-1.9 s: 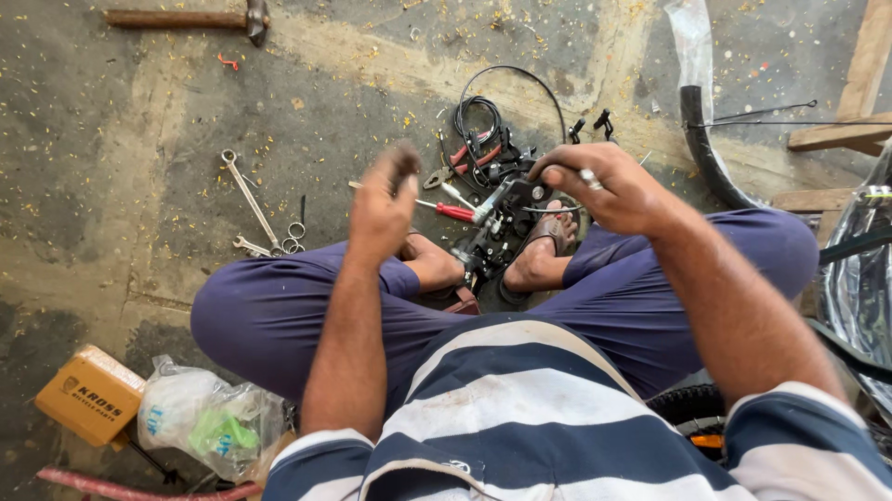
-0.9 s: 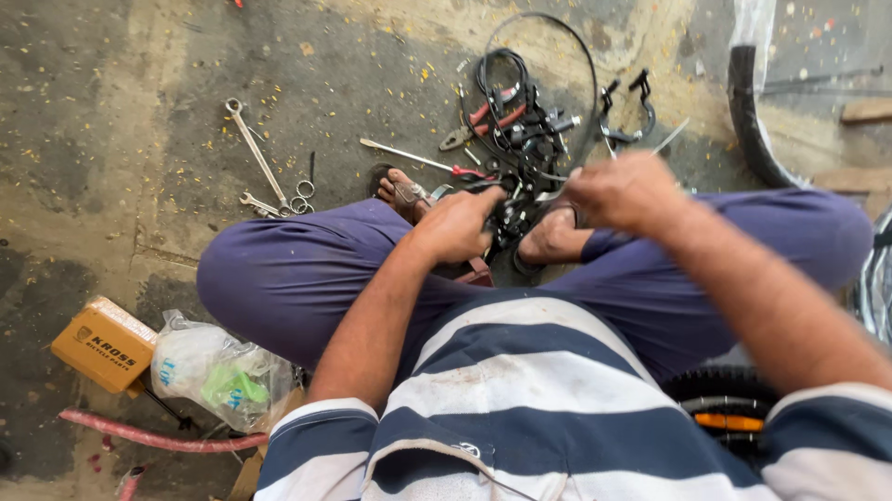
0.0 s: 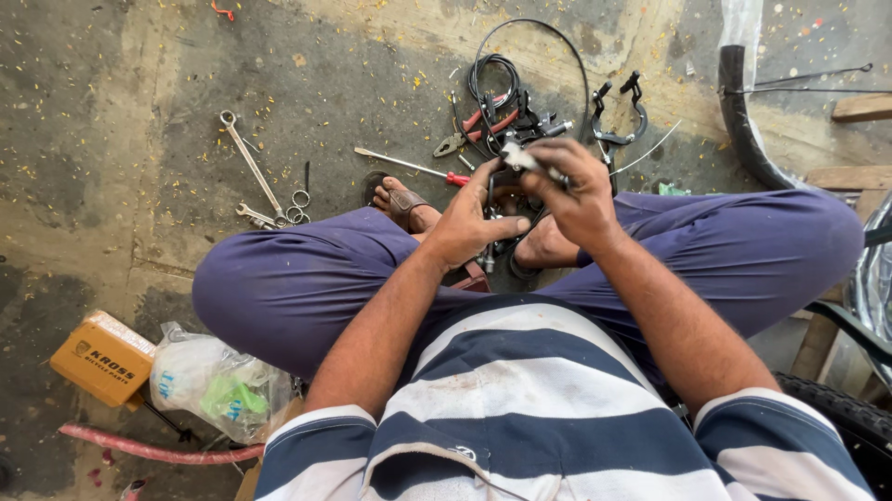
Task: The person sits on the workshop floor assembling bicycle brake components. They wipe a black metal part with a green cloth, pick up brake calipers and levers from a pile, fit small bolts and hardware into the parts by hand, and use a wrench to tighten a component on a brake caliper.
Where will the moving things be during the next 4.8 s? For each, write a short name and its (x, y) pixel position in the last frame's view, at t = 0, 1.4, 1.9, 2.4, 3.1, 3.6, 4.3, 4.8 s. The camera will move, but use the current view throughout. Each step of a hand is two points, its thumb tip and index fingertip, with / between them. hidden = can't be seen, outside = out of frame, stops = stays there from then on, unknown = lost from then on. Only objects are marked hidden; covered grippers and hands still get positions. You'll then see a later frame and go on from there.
small open-end wrench: (530, 161) (543, 137) (523, 150) (502, 163) (510, 158) (502, 172) (525, 134) (509, 154)
black brake caliper: (507, 184) (495, 160) (475, 164) (483, 157) (490, 146) (490, 157) (449, 176) (476, 149)
left hand: (525, 223)/(518, 163) (471, 151)/(494, 147) (482, 158)/(495, 148) (483, 156)/(500, 148) (490, 153)/(505, 145) (486, 156)/(498, 150) (427, 141)/(458, 159) (457, 148)/(482, 142)
right hand: (523, 178)/(527, 152) (541, 160)/(538, 151) (518, 164)/(513, 153) (531, 154)/(530, 143) (530, 161)/(539, 148) (508, 169)/(512, 182) (542, 138)/(522, 142) (503, 167)/(495, 165)

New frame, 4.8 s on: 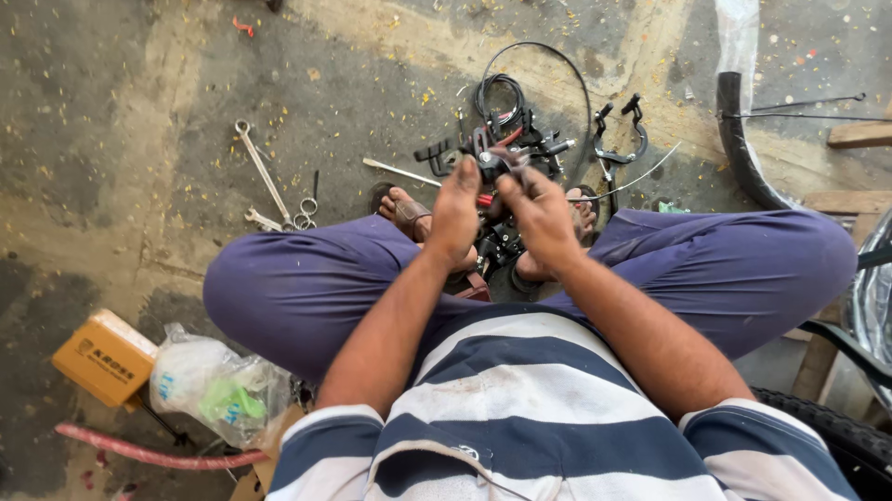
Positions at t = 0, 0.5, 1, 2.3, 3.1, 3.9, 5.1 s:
small open-end wrench: (513, 167) (507, 182) (510, 189) (531, 181) (520, 182) (513, 188) (506, 200)
black brake caliper: (481, 161) (478, 164) (483, 165) (503, 186) (489, 168) (488, 181) (459, 173)
left hand: (463, 159)/(487, 155) (480, 171)/(489, 168) (486, 172)/(497, 177) (478, 174)/(517, 181) (470, 166)/(495, 164) (480, 164)/(488, 171) (501, 177)/(492, 188)
right hand: (507, 179)/(499, 177) (516, 189)/(517, 202) (515, 201)/(520, 200) (528, 195)/(537, 173) (513, 198)/(513, 165) (514, 194)/(523, 190) (511, 207)/(531, 198)

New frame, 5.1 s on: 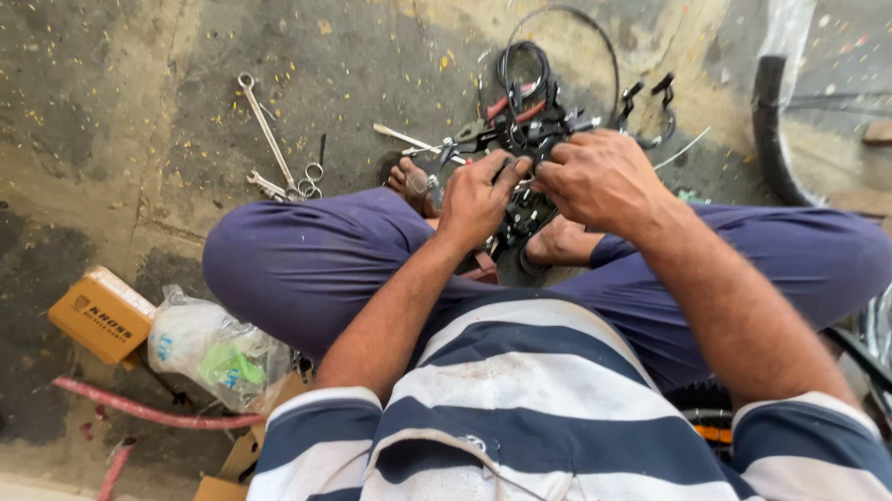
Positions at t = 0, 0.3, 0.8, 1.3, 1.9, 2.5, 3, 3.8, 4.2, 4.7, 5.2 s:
small open-end wrench: (528, 182) (522, 183) (523, 181) (523, 189) (578, 142) (644, 118) (599, 113) (583, 123) (585, 116) (605, 98) (637, 118)
black brake caliper: (481, 150) (456, 152) (468, 152) (486, 147) (521, 156) (658, 121) (690, 105) stops
black brake caliper: hidden hidden hidden hidden hidden hidden hidden (558, 132) (556, 133) (567, 132) (560, 152)
left hand: (526, 157)/(513, 168) (522, 150)/(508, 162) (522, 153)/(510, 167) (524, 160)/(511, 171) (563, 217)/(559, 206) (535, 172)/(534, 150) (518, 160)/(509, 152) (517, 163)/(507, 155) (512, 165)/(502, 158) (555, 198)/(551, 127) (547, 215)/(565, 149)
right hand: (533, 190)/(555, 182) (527, 187)/(535, 190) (528, 189)/(558, 186) (530, 195)/(555, 200) (567, 151)/(571, 142) (643, 144)/(650, 124) (598, 109)/(607, 100) (567, 121)/(584, 107) (565, 132)/(586, 107) (577, 143)/(590, 113) (627, 123)/(628, 120)

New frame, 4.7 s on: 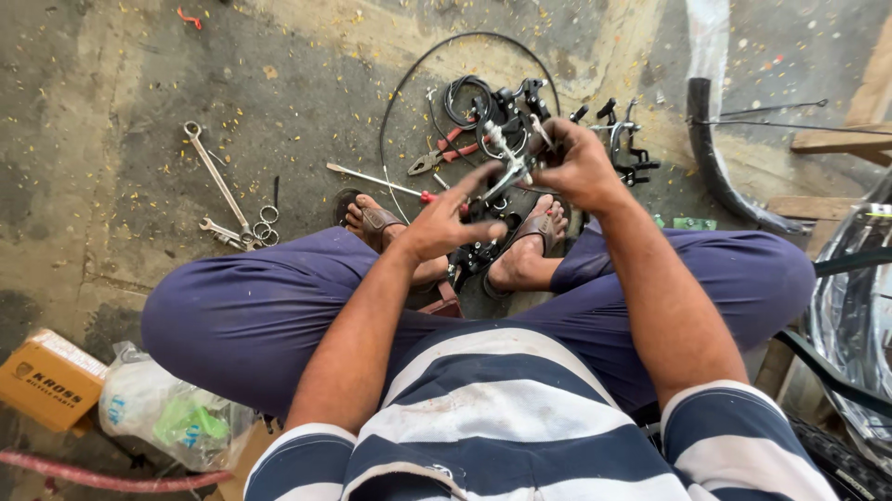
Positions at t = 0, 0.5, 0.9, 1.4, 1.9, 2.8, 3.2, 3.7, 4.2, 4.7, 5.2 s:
small open-end wrench: (541, 132) (570, 152) (570, 158) (566, 159) (573, 167) (570, 166) (571, 156) (562, 159) (534, 182) (510, 196) (532, 195)
black brake caliper: (507, 167) (499, 189) (502, 195) (512, 205) (509, 202) (507, 201) (510, 202) (505, 201) (481, 182) (484, 200) (503, 205)
left hand: (500, 233)/(493, 162) (489, 253)/(505, 185) (493, 263)/(508, 192) (498, 268)/(513, 199) (498, 263)/(513, 197) (496, 262)/(515, 200) (498, 263)/(515, 202) (496, 257)/(514, 201) (483, 235)/(502, 182) (492, 248)/(501, 179) (502, 252)/(504, 191)
right hand: (519, 176)/(528, 147) (561, 157)/(562, 153) (554, 162)/(568, 171) (553, 158)/(572, 172) (560, 187)/(564, 164) (563, 174)/(580, 183) (559, 167)/(570, 177) (558, 169)/(574, 175) (562, 186)/(548, 176) (543, 204)/(541, 187) (546, 210)/(559, 201)

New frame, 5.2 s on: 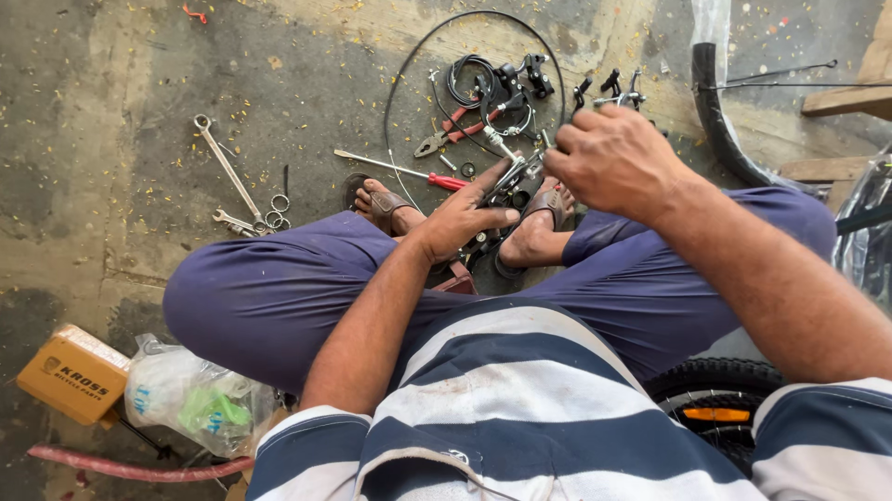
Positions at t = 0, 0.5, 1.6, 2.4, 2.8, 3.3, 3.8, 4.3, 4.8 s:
small open-end wrench: (541, 157) hidden (546, 172) (532, 152) (517, 210) (506, 177) (551, 196) (514, 216) (542, 167)
black brake caliper: (511, 173) (506, 177) (504, 187) (464, 108) (500, 209) (487, 181) (504, 199) (504, 201) (508, 189)
left hand: (513, 218)/(512, 160) (518, 217)/(521, 169) (493, 215)/(521, 183) (387, 147)/(425, 91) (503, 247)/(507, 176) (496, 214)/(488, 159) (493, 244)/(504, 192) (501, 244)/(514, 186) (500, 235)/(498, 145)
right hand: (556, 171)/(568, 162) (544, 191)/(552, 177) (552, 171)/(560, 167) (521, 165)/(512, 169) (532, 212)/(513, 183) (516, 191)/(512, 192) (543, 210)/(550, 193) (528, 211)/(523, 196) (527, 191)/(525, 162)

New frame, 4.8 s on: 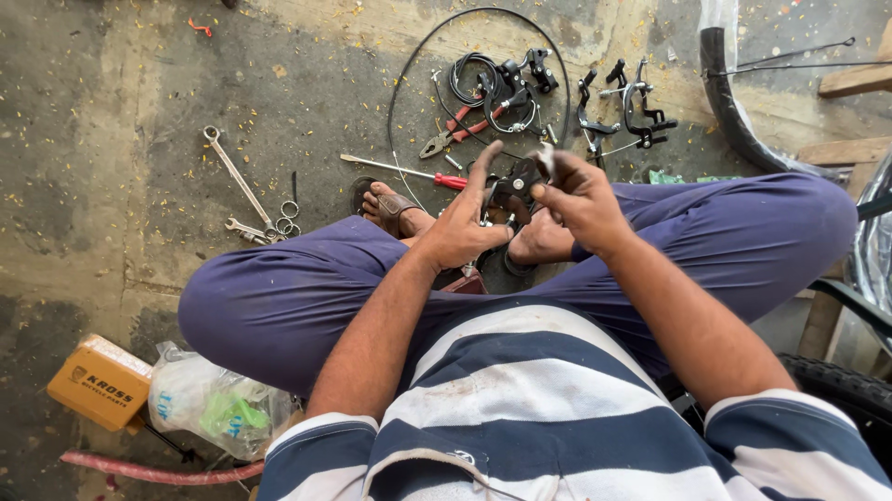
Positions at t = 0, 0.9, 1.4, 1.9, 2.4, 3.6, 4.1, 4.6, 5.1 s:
small open-end wrench: (546, 163) (537, 167) (508, 216) (517, 172) (504, 176) (511, 172) (513, 168) (509, 170) (499, 181)
black brake caliper: (513, 186) (506, 178) (499, 185) (487, 170) (485, 167) (488, 159) (480, 163) stops
left hand: (507, 233)/(501, 143) (499, 188)/(512, 167) (490, 185)/(519, 172) (479, 165)/(499, 150) (480, 167)/(497, 153) (485, 160)/(495, 147) (498, 172)/(506, 160) (498, 171)/(507, 160) (485, 161)/(498, 156)
right hand: (532, 188)/(529, 159) (523, 185)/(521, 171) (524, 204)/(508, 176) (537, 179)/(530, 160) (507, 179)/(520, 168) (525, 177)/(541, 168) (525, 185)/(546, 168) (524, 176)/(547, 163) (507, 185)/(530, 180)

